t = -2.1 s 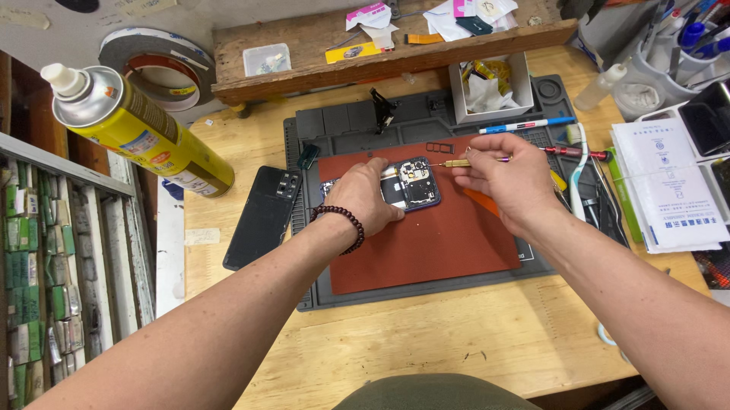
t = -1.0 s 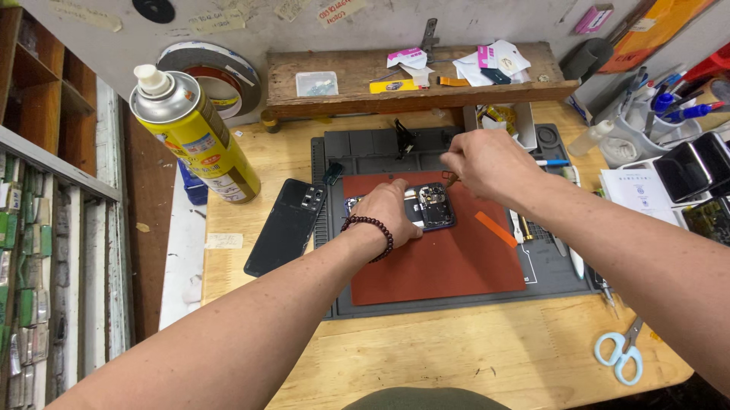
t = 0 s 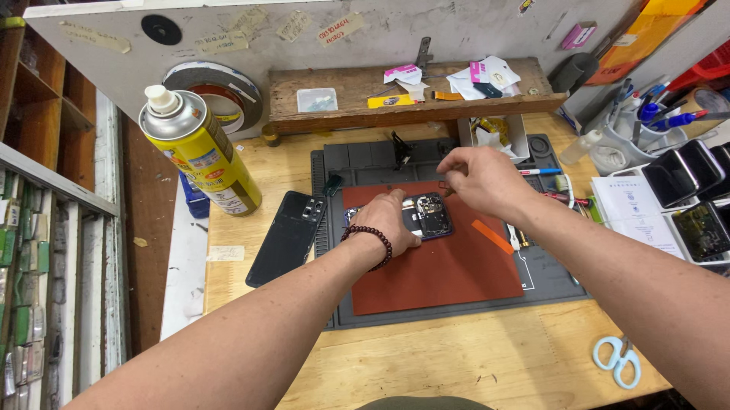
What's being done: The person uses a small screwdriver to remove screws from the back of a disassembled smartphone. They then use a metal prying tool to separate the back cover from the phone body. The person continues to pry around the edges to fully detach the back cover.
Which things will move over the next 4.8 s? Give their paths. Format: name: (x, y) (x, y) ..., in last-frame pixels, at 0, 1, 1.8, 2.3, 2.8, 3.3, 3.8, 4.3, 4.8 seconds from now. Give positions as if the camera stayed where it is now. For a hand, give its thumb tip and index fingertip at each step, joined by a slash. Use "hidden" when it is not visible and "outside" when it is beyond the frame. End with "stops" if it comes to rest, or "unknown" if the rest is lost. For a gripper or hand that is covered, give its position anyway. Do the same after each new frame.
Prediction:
small gold screwdriver: (449, 189) (464, 187) (478, 221) (498, 220) (491, 207) (419, 205) (419, 205) hidden hidden
opened purple smartphone body: (400, 220) (399, 220) (390, 226) (395, 223) (421, 221) (421, 222) (425, 222) (414, 227) (427, 228)
left hand: (419, 246)/(400, 195) (418, 236)/(399, 194) (362, 178)/(366, 172) (377, 262)/(371, 207) (401, 243)/(384, 182) (376, 228)/(372, 208) (382, 229)/(376, 208) (377, 227)/(374, 210) (384, 228)/(378, 212)
right hand: (453, 177)/(445, 173) (467, 183)/(462, 170) (495, 213)/(489, 204) (515, 213)/(509, 206) (495, 199)/(494, 194) (408, 204)/(407, 194) (406, 205)/(405, 196) (382, 197)/(388, 193) (382, 202)/(369, 197)

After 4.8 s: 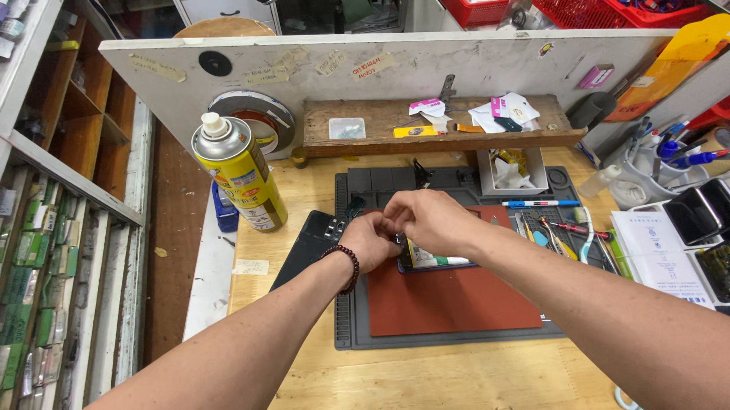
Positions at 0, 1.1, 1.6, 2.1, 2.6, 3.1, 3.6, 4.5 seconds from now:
small gold screwdriver: hidden (398, 232) (400, 230) (424, 223) (440, 233) (455, 238) (456, 240) (460, 225)
left hand: (400, 251)/(394, 235) (397, 252)/(395, 235) (396, 251)/(392, 237) (395, 252)/(389, 237) (385, 246)/(394, 242) (385, 254)/(393, 250) (395, 247)/(408, 230) (389, 189)/(393, 183)
right hand: (401, 226)/(387, 220) (406, 217)/(397, 214) (405, 228)/(397, 222) (419, 228)/(416, 218) (450, 227)/(448, 222) (467, 232)/(464, 228) (466, 233)/(464, 228) (475, 218)/(468, 213)

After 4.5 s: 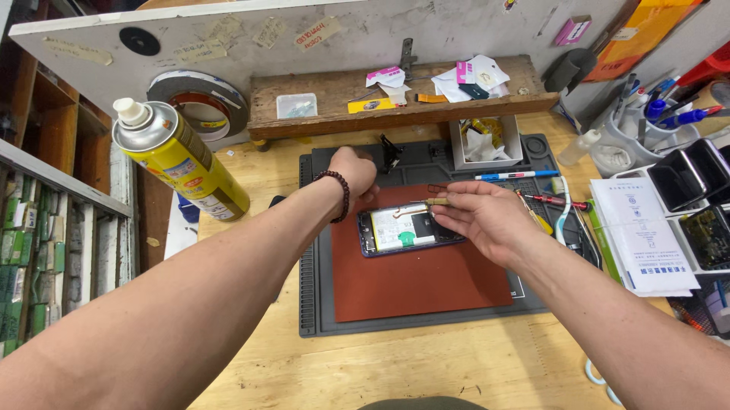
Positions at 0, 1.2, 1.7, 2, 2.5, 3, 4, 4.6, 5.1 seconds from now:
small gold screwdriver: (438, 202) (431, 198) (417, 192) (400, 193) (391, 194) hidden hidden hidden hidden
left hand: (366, 167)/(371, 160) (356, 183)/(357, 173) (365, 231)/(354, 194) (379, 239)/(365, 197) (378, 242)/(372, 203) (379, 226)/(379, 200) (370, 216)/(369, 205) (357, 203)/(351, 199) (288, 167)/(296, 191)
right hand: (452, 194)/(446, 188) (444, 187)/(437, 185) (408, 190)/(407, 184) (395, 190)/(393, 182) (393, 187)/(393, 182) (375, 185)/(380, 186) (371, 181)/(375, 185) (376, 187)/(367, 180) (375, 181)/(359, 174)

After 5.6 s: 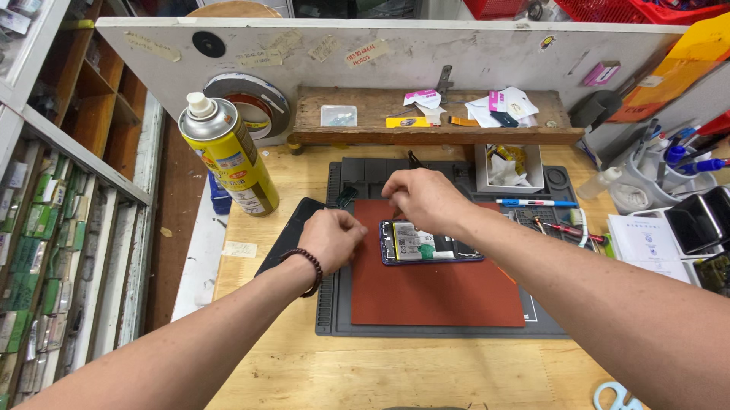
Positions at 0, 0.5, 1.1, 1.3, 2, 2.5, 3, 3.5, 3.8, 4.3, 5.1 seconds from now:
small gold screwdriver: (398, 212) (413, 204) (429, 225) (431, 225) (428, 228) (428, 227) (436, 225) stops
left hand: (363, 232)/(359, 238) (376, 223)/(384, 217) (371, 229)/(381, 215) (382, 222)/(380, 213) (374, 185)/(379, 192) (381, 186)/(383, 190) (389, 209)/(393, 205) (398, 224)/(400, 224) (383, 184)/(374, 187) (395, 218)/(395, 212) (376, 194)/(381, 195)
right hand: (397, 197)/(388, 197) (411, 203)/(408, 188) (445, 221)/(443, 212) (444, 222)/(444, 212) (442, 224)/(441, 217) (442, 224)/(442, 218) (451, 223)/(448, 217) stops

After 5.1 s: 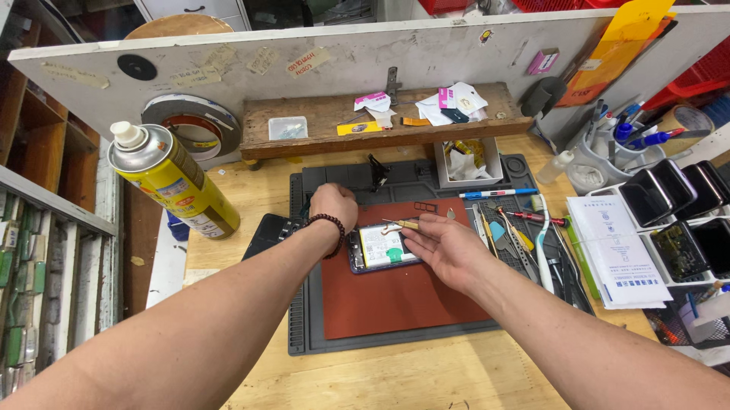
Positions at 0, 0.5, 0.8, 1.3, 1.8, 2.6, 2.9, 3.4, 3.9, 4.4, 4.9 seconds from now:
small gold screwdriver: (409, 224) (411, 224) (413, 223) (411, 224) (410, 225) (413, 231) (413, 232) (412, 232) (412, 232) (413, 230) (395, 214)
left hand: (346, 199)/(352, 200) (342, 193)/(349, 193) (366, 237)/(368, 231) (334, 186)/(326, 189) (342, 184)/(331, 191) (360, 217)/(367, 213) (368, 225)/(375, 224) (346, 193)/(344, 192) (341, 200)/(345, 197) (334, 208)/(333, 201) (375, 278)/(352, 227)
right hand: (423, 222)/(419, 216) (426, 221)/(422, 216) (426, 220)/(423, 215) (426, 220)/(422, 216) (425, 221)/(422, 217) (428, 228)/(425, 224) (428, 229)/(426, 226) (427, 229)/(425, 224) (427, 229)/(424, 225) (428, 227)/(425, 223) (396, 209)/(396, 200)

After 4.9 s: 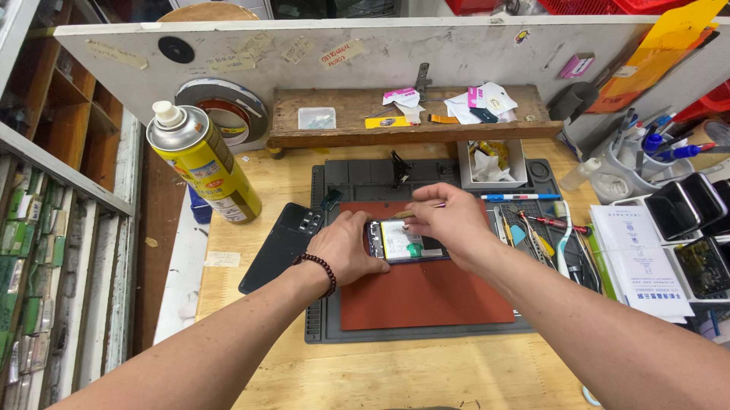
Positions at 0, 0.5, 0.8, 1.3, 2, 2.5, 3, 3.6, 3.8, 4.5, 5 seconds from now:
small gold screwdriver: (412, 212) (403, 208) hidden hidden hidden hidden hidden (411, 205) (423, 226) stops
left hand: (388, 274)/(368, 221) (377, 242)/(370, 219) (373, 224)/(376, 218) (372, 228)/(371, 218) (372, 228)/(374, 219) (372, 227)/(374, 216) (372, 228)/(373, 217) (367, 222)/(373, 210) (367, 218)/(379, 201) (367, 225)/(377, 200) (369, 188)/(370, 180)
right hand: (413, 207)/(413, 197) (398, 203)/(399, 195) (369, 198)/(381, 197) (372, 192)/(368, 183) (382, 204)/(366, 196) (387, 193)/(377, 192) (386, 202)/(365, 201) (419, 196)/(416, 189) (439, 218)/(434, 210) (437, 223)/(434, 215) (436, 226)/(431, 218)

